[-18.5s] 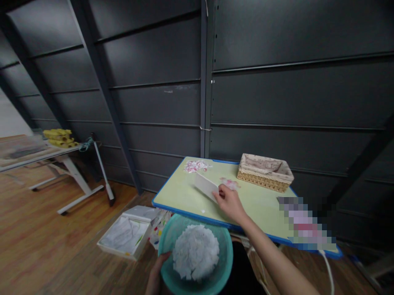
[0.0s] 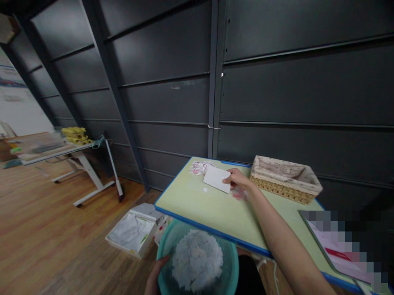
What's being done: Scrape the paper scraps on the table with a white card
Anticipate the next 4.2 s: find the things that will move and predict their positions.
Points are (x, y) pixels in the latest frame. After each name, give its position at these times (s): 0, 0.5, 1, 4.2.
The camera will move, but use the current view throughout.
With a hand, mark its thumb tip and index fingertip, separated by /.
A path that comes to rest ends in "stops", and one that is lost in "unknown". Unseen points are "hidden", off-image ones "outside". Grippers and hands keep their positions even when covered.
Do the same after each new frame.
white card: (217, 179) (202, 201) (208, 171) (215, 179)
small white paper scrap: (205, 189) (190, 215) hidden hidden
right hand: (225, 183)/(224, 180) (213, 204)/(209, 199) (215, 173)/(215, 174) (225, 184)/(222, 181)

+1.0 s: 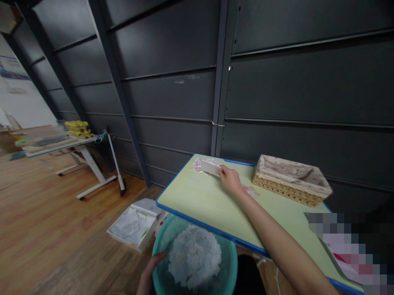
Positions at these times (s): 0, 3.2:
white card: (211, 169) (218, 177)
right hand: (218, 171)/(218, 172) (228, 183)/(225, 179)

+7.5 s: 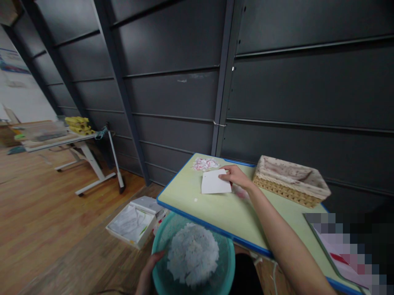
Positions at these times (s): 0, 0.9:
white card: (215, 182) (207, 185)
left hand: (169, 254)/(174, 249) (167, 253)/(170, 257)

